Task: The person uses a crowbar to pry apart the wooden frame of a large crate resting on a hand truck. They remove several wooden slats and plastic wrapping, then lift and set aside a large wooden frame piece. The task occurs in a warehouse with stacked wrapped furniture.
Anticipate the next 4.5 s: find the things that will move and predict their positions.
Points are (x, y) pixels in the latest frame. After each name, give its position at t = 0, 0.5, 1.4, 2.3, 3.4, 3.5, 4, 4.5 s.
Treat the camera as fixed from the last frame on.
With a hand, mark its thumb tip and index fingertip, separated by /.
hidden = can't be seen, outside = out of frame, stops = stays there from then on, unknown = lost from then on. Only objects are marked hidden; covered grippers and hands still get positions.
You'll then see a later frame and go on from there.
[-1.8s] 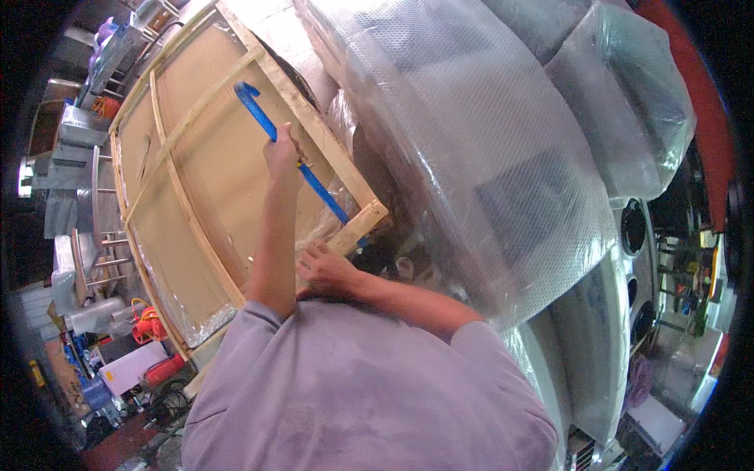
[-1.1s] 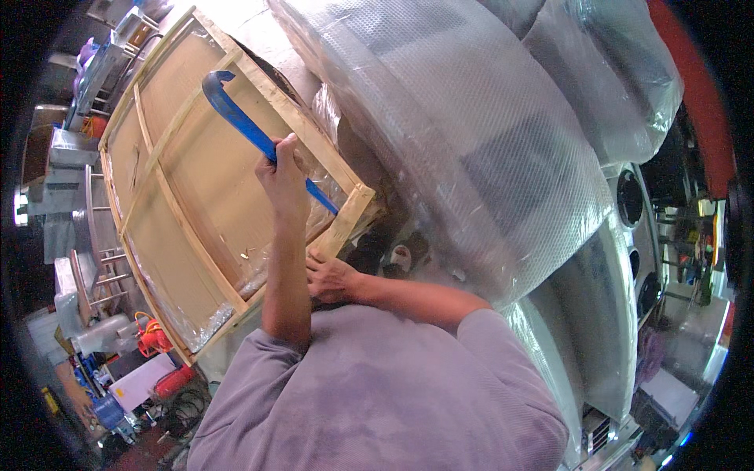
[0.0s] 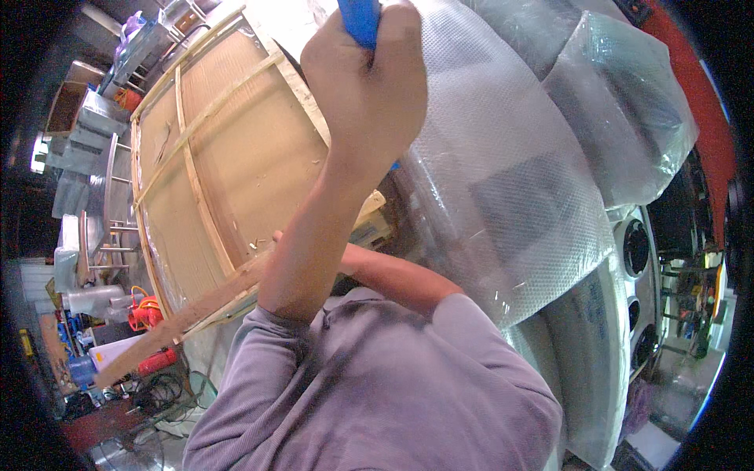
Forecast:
blue crowbar: (363, 29) (618, 121) (309, 372) (182, 404) (172, 391) (166, 384) (143, 322) (119, 237)
long wooden slat: (230, 291) (160, 236) outside (156, 32) (142, 222) (140, 227) (118, 190) (123, 141)
left hand: (398, 7)/(397, 42) (698, 133)/(651, 158) outside (179, 396)/(188, 402) (170, 385)/(175, 391) (165, 378)/(170, 385) (144, 321)/(147, 324) (120, 234)/(121, 240)
right hand: (280, 257)/(274, 243) (278, 218)/(286, 206) (369, 129)/(375, 133) (217, 97)/(259, 84) (158, 257)/(171, 246) (157, 267)/(169, 257) (125, 231)/(135, 226) (121, 178)/(129, 171)

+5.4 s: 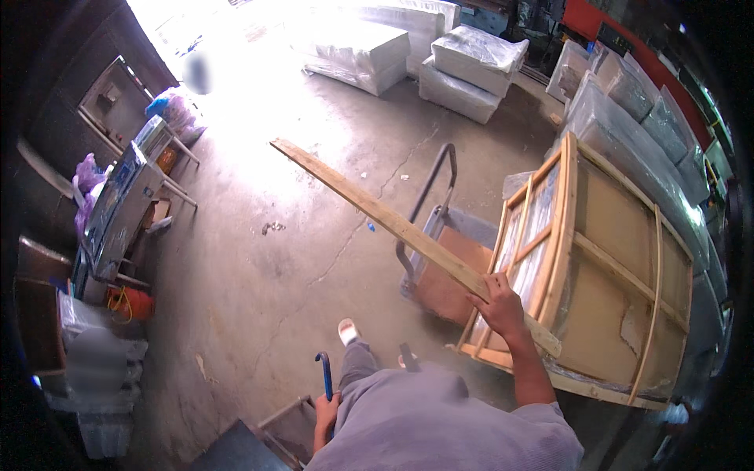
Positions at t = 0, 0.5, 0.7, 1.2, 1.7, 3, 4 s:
blue crowbar: (329, 394) (250, 260) (259, 224) (326, 175) (355, 102) (524, 121) (514, 150)
long wooden slat: (403, 230) (381, 160) (404, 132) (452, 117) (444, 93) hidden hidden
left hand: (338, 392)/(336, 402) (262, 249)/(256, 255) (270, 219)/(264, 225) (332, 174)/(329, 182) (362, 105)/(359, 107) (508, 116)/(510, 121) (492, 121)/(493, 129)
right hand: (469, 296)/(485, 279) (421, 206)/(435, 189) (437, 171)/(450, 161) (467, 138)/(476, 134) (451, 110)/(455, 103) (503, 100)/(509, 115) (474, 116)/(473, 124)

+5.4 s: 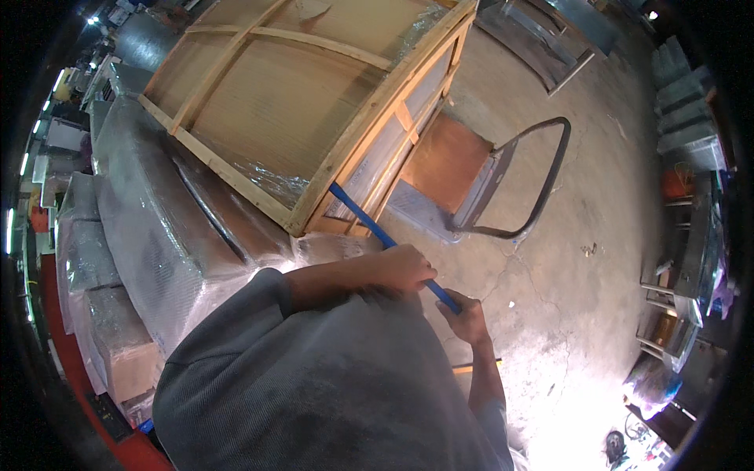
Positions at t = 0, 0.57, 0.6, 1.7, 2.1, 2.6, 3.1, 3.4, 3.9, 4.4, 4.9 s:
blue crowbar: (394, 247) (395, 241) (395, 241) (385, 226) (318, 167) (423, 242) (396, 210) (426, 238) (414, 233) (375, 230) (377, 223)
left hand: (420, 289)/(421, 278) (422, 276)/(426, 267) (421, 274)/(424, 266) (255, 176)/(229, 183) (256, 178)/(231, 182) (255, 181)/(229, 183) (253, 176)/(219, 183) (251, 172)/(220, 181) (253, 178)/(226, 189) stops
right hand: (439, 304)/(444, 292) (440, 288)/(446, 281) (438, 287)/(444, 281) (440, 278)/(444, 258) (361, 172)/(373, 163) (462, 268)/(469, 266) (449, 245)/(470, 244) (458, 258)/(472, 264) (453, 263)/(470, 272) (408, 259)/(414, 261) (412, 261)/(423, 268)

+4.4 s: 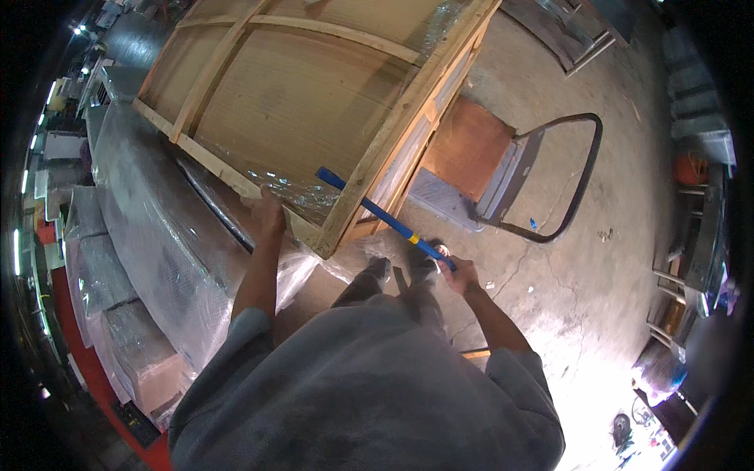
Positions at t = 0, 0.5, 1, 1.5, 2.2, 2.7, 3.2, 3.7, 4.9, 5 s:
blue crowbar: (403, 231) (407, 227) (407, 235) (393, 203) (428, 228) (383, 249) (369, 246) (413, 263) (511, 280) (532, 262)
left hand: (267, 184)/(244, 198) (267, 182)/(242, 195) (269, 178)/(244, 189) (265, 185)/(234, 193) (266, 181)/(243, 192) (266, 180)/(242, 191) (266, 185)/(239, 198) (271, 178)/(246, 193) (472, 246)/(474, 239) (515, 250)/(524, 238)
right hand: (438, 261)/(444, 262) (444, 267)/(454, 271) (445, 284)/(453, 289) (428, 249)/(434, 246) (466, 277)/(476, 283) (425, 289)/(435, 289) (406, 280)/(411, 275) (449, 302)/(452, 298) (547, 323)/(549, 308) (561, 310)/(561, 297)

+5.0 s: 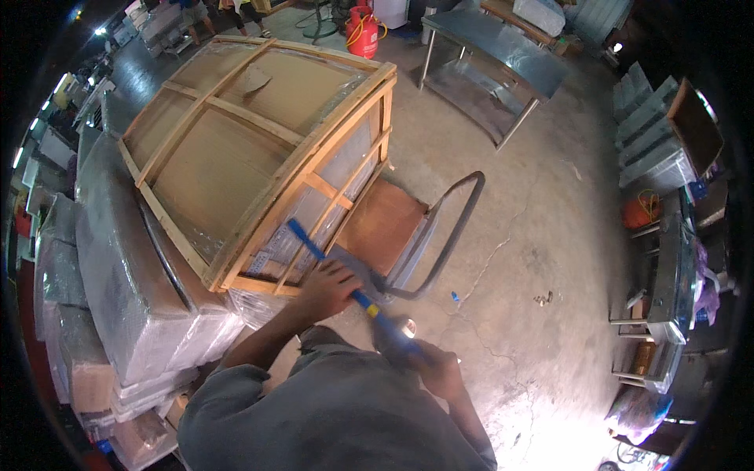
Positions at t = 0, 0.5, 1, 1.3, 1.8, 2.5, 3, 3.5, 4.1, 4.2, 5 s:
blue crowbar: (369, 306) (417, 181) (438, 123) (436, 112) (405, 105) (398, 119) (412, 88) (406, 86) (416, 53) (421, 49) (429, 78)
left hand: (352, 296)/(356, 283) (441, 272)/(429, 256) (438, 259)/(427, 260) (474, 212)/(461, 219) (469, 187)/(458, 202) (469, 205)/(463, 217) (452, 146)/(435, 145) (438, 88)/(432, 80) (426, 58)/(427, 61) (429, 57)/(428, 59) (443, 82)/(439, 81)
right hand: (412, 357)/(413, 344) (452, 217)/(450, 214) (474, 142)/(471, 140) (471, 128)/(467, 126) (436, 121)/(440, 127) (432, 134)/(439, 142) (454, 93)/(459, 98) (452, 89)/(448, 93) (449, 47)/(452, 52) (449, 40)/(453, 43) (463, 64)/(449, 66)

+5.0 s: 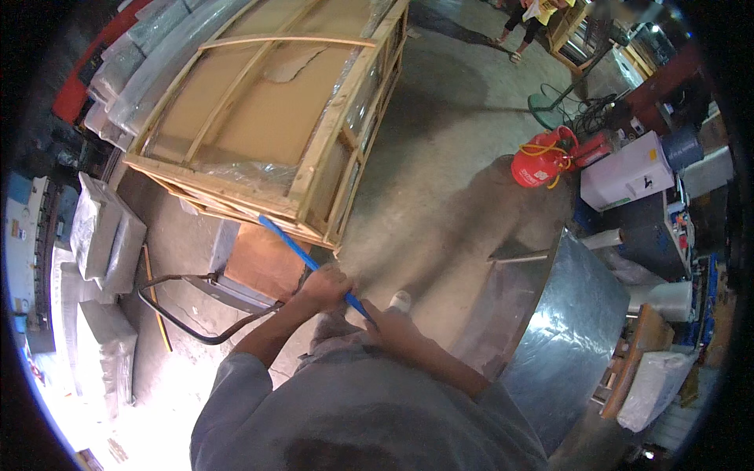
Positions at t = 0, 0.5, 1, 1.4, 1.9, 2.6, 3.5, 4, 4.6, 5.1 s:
blue crowbar: (320, 272) (406, 232) (413, 143) (412, 121) (389, 153) (401, 99) (400, 139) (416, 107) (409, 99) (392, 132)
left hand: (350, 295)/(348, 288) (437, 257)/(430, 249) (436, 165)/(433, 160) (430, 140)/(427, 133) (414, 168)/(414, 165) (419, 118)/(416, 117) (409, 149)/(405, 149) (423, 127)/(418, 123) (408, 115)/(403, 112) (401, 139)/(395, 138)
right hand: (366, 325)/(364, 302) (467, 277)/(465, 264) (461, 170)/(460, 168) (460, 135)/(456, 133) (434, 177)/(432, 173) (450, 104)/(440, 105) (449, 159)/(441, 152) (461, 123)/(456, 117) (451, 108)/(444, 109) (430, 150)/(428, 153)

